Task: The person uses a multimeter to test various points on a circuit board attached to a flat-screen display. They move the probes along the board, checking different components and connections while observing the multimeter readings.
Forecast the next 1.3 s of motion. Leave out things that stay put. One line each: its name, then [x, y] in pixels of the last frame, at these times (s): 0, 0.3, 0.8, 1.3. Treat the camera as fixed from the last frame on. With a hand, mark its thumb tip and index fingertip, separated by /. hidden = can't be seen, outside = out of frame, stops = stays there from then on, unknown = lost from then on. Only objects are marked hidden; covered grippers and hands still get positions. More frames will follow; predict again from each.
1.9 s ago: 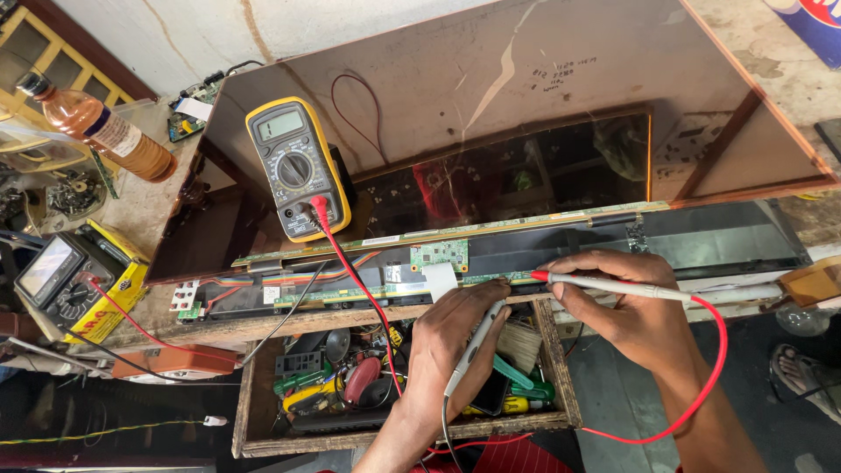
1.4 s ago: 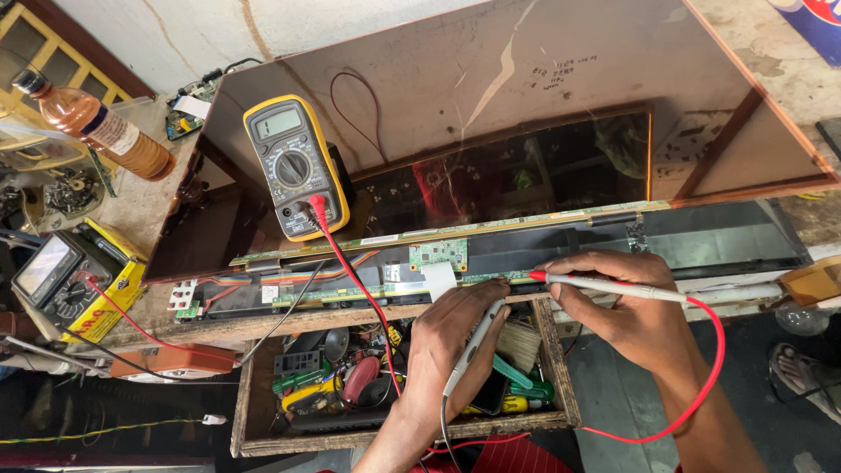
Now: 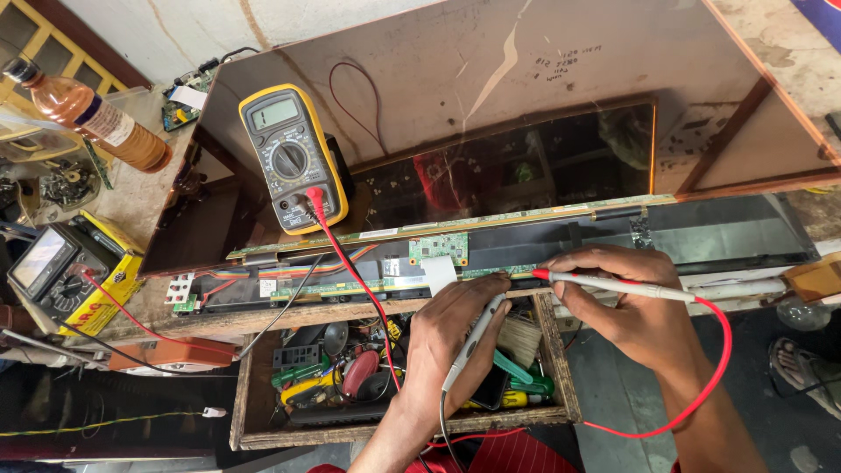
grey multimeter probe with red tip and lead: [615, 285] [616, 286] [627, 286] [608, 420]
grey multimeter probe with black lead: [473, 338] [474, 338] [474, 340] [450, 370]
left hand: [502, 311]/[502, 283] [502, 312]/[503, 284] [503, 312]/[503, 284] [484, 352]/[481, 328]
right hand: [562, 287]/[553, 264] [561, 288]/[552, 264] [568, 286]/[563, 264] [556, 401]/[549, 375]

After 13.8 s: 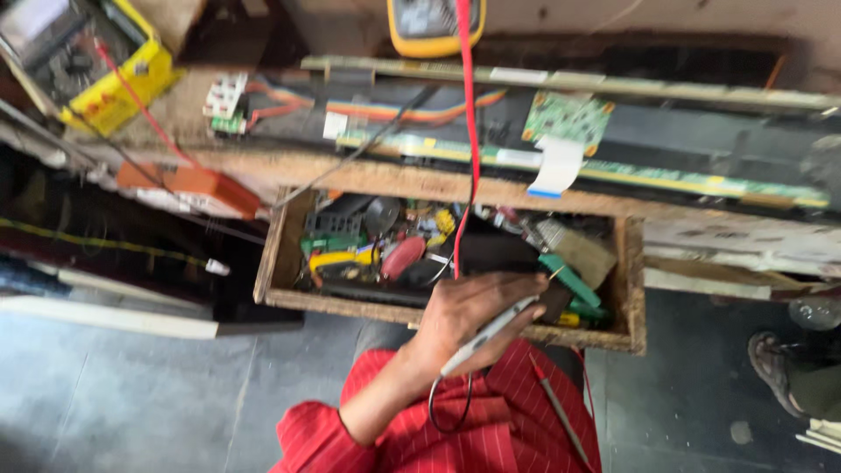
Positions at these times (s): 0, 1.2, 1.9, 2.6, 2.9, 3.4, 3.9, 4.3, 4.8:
grey multimeter probe with black lead: [489, 334] [611, 292] [625, 283] [640, 280] stops
left hand: [535, 311]/[537, 285] [654, 239]/[675, 204] [665, 240]/[690, 198] [683, 234]/[704, 200] stops

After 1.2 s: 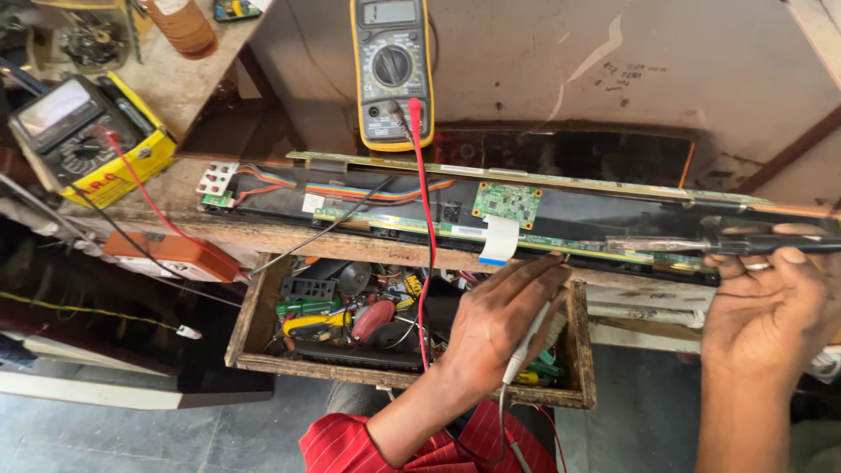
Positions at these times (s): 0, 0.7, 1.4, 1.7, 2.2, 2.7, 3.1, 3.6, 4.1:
grey multimeter probe with black lead: [527, 340] [537, 332] [547, 329] stops
left hand: [556, 295]/[563, 267] [564, 296]/[573, 263] [575, 291]/[584, 264] stops
right hand: [776, 266]/[774, 252] [781, 253]/[780, 246] [771, 240]/[771, 234] stops

